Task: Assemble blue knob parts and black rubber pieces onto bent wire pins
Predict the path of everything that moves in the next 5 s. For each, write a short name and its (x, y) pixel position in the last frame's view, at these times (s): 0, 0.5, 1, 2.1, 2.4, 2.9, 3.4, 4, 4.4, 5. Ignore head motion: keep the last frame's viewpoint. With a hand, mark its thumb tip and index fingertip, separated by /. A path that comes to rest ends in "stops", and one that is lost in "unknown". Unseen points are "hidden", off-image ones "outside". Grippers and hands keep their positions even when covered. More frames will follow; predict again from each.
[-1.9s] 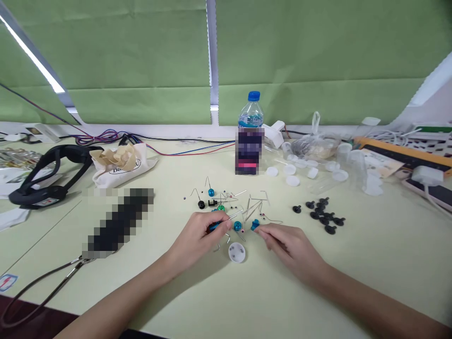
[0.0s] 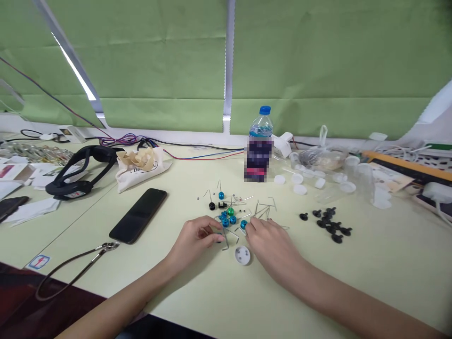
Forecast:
black metal knob: (212, 205) (212, 205) (206, 202) (249, 226) (250, 228) (250, 242) (247, 240) (242, 233) (240, 235) hidden
small silver hex key: (260, 234) (265, 231) (271, 228) (262, 232) (265, 232) (262, 233) (265, 235) (261, 227) stops
bent wire pin: (207, 191) (205, 190) (202, 188) (247, 205) (248, 210) (252, 229) (244, 214) (239, 209) stops
left hand: (223, 233)/(223, 232) (199, 204)/(207, 196) (210, 205)/(206, 206) (258, 236)/(256, 228) (260, 239)/(255, 228) (260, 234)/(256, 235) (255, 231)/(254, 240) (253, 224)/(251, 233) (252, 224)/(251, 238) (252, 224)/(252, 233)
right hand: (259, 236)/(253, 239) (272, 223)/(269, 230) (277, 218)/(262, 223) (279, 231)/(273, 241) (272, 226)/(280, 246) (267, 232)/(269, 253) (269, 238)/(264, 239) (269, 232)/(263, 239) (271, 232)/(260, 236) (267, 229)/(265, 246)

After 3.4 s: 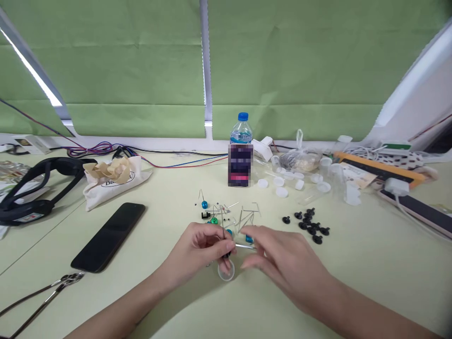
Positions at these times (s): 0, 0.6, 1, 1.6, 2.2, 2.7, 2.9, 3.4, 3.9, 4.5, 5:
black metal knob: (227, 254) (222, 247) (219, 250) hidden hidden (218, 235) hidden hidden hidden hidden hidden
small silver hex key: (245, 247) (241, 238) (238, 242) (239, 240) (241, 233) (239, 237) (237, 238) (238, 236) (239, 237) (240, 239) (259, 213)
bent wire pin: (223, 226) (218, 221) (221, 224) (222, 221) (219, 221) (221, 224) (218, 224) hidden hidden hidden (221, 254)
left hand: (234, 244)/(234, 254) (232, 236)/(231, 246) (231, 237)/(231, 251) (232, 236)/(232, 246) (230, 235)/(230, 242) (229, 236)/(228, 244) (231, 234)/(229, 244) (230, 233)/(229, 242) (231, 236)/(231, 243) (230, 236)/(232, 242) (232, 247)/(231, 255)
right hand: (248, 251)/(245, 251) (248, 245)/(244, 250) (250, 244)/(240, 248) (247, 241)/(246, 258) (244, 237)/(244, 263) (245, 232)/(247, 259) (252, 245)/(238, 241) (246, 238)/(238, 256) (247, 234)/(238, 248) (245, 241)/(243, 257) (265, 220)/(262, 228)

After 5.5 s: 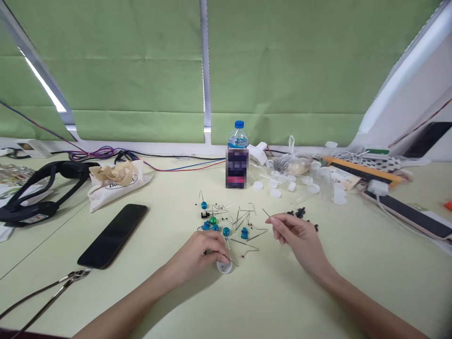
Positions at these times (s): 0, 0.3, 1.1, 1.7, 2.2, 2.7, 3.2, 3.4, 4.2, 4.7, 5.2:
black metal knob: (207, 251) (208, 251) (196, 229) (188, 213) hidden hidden hidden hidden (193, 224) stops
green metal knob: (213, 220) (213, 220) (213, 220) (213, 220) (213, 220) (214, 222) (220, 224) (227, 230) (234, 244) (229, 259) (229, 264)
small silver hex key: (268, 215) (264, 219) (243, 268) (244, 250) (244, 245) (249, 237) (250, 235) (248, 236) (246, 247) (244, 257) (247, 257)
bent wire pin: hidden hidden hidden hidden hidden hidden (220, 208) (228, 216) (236, 227) (237, 238) (234, 239)
left hand: (231, 257)/(234, 267) (230, 258)/(234, 266) (224, 246)/(230, 253) (192, 208)/(192, 211) (197, 223)/(202, 228) (214, 215)/(217, 219) (224, 208)/(224, 217) (229, 221)/(234, 229) (238, 239)/(245, 239) (240, 253)/(240, 261) (242, 257)/(239, 267)
right hand: (272, 219)/(269, 226) (269, 224)/(264, 230) (254, 262)/(248, 273) (254, 250)/(248, 259) (252, 243)/(251, 253) (256, 237)/(254, 247) (256, 238)/(253, 249) (254, 241)/(251, 251) (249, 251)/(250, 263) (246, 260)/(248, 272) (255, 258)/(246, 253)

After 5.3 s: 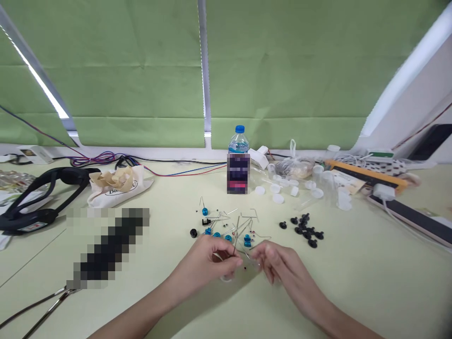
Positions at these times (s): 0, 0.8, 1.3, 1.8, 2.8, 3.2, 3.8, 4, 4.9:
small silver hex key: (252, 261) (249, 253) (248, 251) (251, 261) (250, 264) (251, 255) (247, 255) (248, 261) (251, 258)
bent wire pin: (236, 245) (237, 233) (230, 232) (240, 246) (238, 247) hidden hidden hidden (240, 251)
left hand: (242, 261)/(241, 272) (239, 253)/(240, 262) (240, 249)/(239, 254) (243, 257)/(246, 266) (243, 260)/(243, 269) (242, 259)/(242, 269) (240, 254)/(241, 263) stops
right hand: (263, 249)/(254, 265) (254, 251)/(256, 282) (266, 240)/(252, 250) (255, 263)/(247, 265) (255, 266)/(247, 275) (256, 252)/(256, 283) (258, 255)/(248, 279) (256, 266)/(245, 274) (265, 257)/(258, 275)

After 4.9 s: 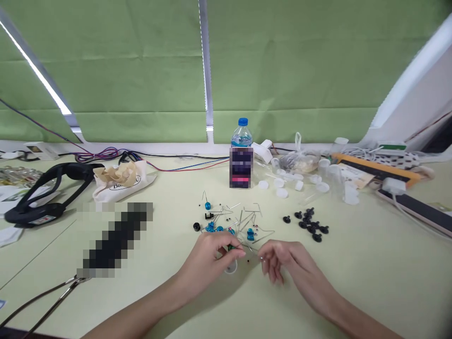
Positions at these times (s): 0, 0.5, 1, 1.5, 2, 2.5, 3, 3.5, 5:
green metal knob: (230, 249) (216, 250) (211, 235) (207, 219) (203, 216) (200, 213) stops
blue metal knob: (208, 205) (208, 205) (208, 205) (208, 205) (208, 205) (209, 205) (237, 236) (241, 245) (243, 252)
small silver hex key: (255, 252) (262, 230) (262, 240) (252, 245) (246, 246) (249, 244) (259, 240) (257, 250) (255, 255)
bent wire pin: (243, 245) (239, 258) hidden hidden hidden hidden hidden hidden hidden
bent wire pin: (206, 192) (206, 192) (206, 192) (206, 192) (206, 192) (206, 191) (231, 217) (239, 227) (249, 232)
left hand: (243, 251)/(244, 259) (231, 253)/(237, 261) (235, 249)/(237, 258) (217, 222)/(216, 224) (202, 208)/(199, 210) (211, 205)/(210, 205) (240, 237)/(240, 234) (253, 258)/(241, 248) (250, 262)/(246, 258)
right hand: (269, 251)/(261, 269) (269, 238)/(267, 249) (268, 245)/(261, 256) (264, 251)/(253, 253) (260, 257)/(250, 256) (263, 254)/(255, 256) (270, 245)/(261, 248) (264, 259)/(262, 270) (259, 254)/(261, 270)

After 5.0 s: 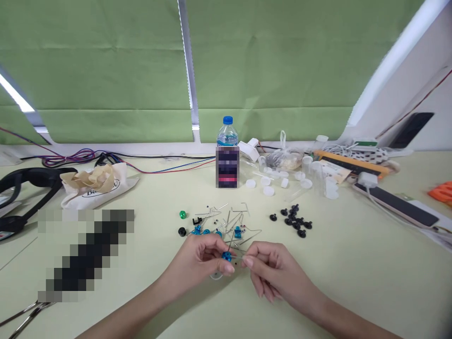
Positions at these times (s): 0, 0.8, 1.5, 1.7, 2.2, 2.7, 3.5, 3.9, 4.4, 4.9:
blue metal knob: (227, 257) hidden hidden hidden (218, 260) (213, 247) (215, 253) (214, 254) (207, 253) (201, 253)
small silver hex key: (241, 258) (251, 263) (241, 258) (242, 269) (241, 261) (235, 253) (238, 262) (240, 258) (238, 265) (249, 233)
bent wire pin: (232, 237) (228, 264) (226, 255) (229, 289) hidden hidden hidden hidden hidden (214, 251)
left hand: (235, 266)/(231, 261) (230, 272)/(241, 269) (226, 266)/(233, 266) (227, 278)/(237, 272) (227, 262)/(231, 270) (224, 251)/(226, 260) (226, 258)/(226, 268) (224, 257)/(227, 267) (229, 262)/(228, 274) (215, 256)/(215, 267)
right hand: (244, 257)/(247, 273) (254, 240)/(262, 288) (255, 242)/(249, 276) (246, 258)/(255, 296) (252, 242)/(256, 292) (247, 255)/(240, 276) (244, 263)/(244, 288) (249, 246)/(240, 271) (251, 270)/(237, 257) (263, 237)/(257, 247)

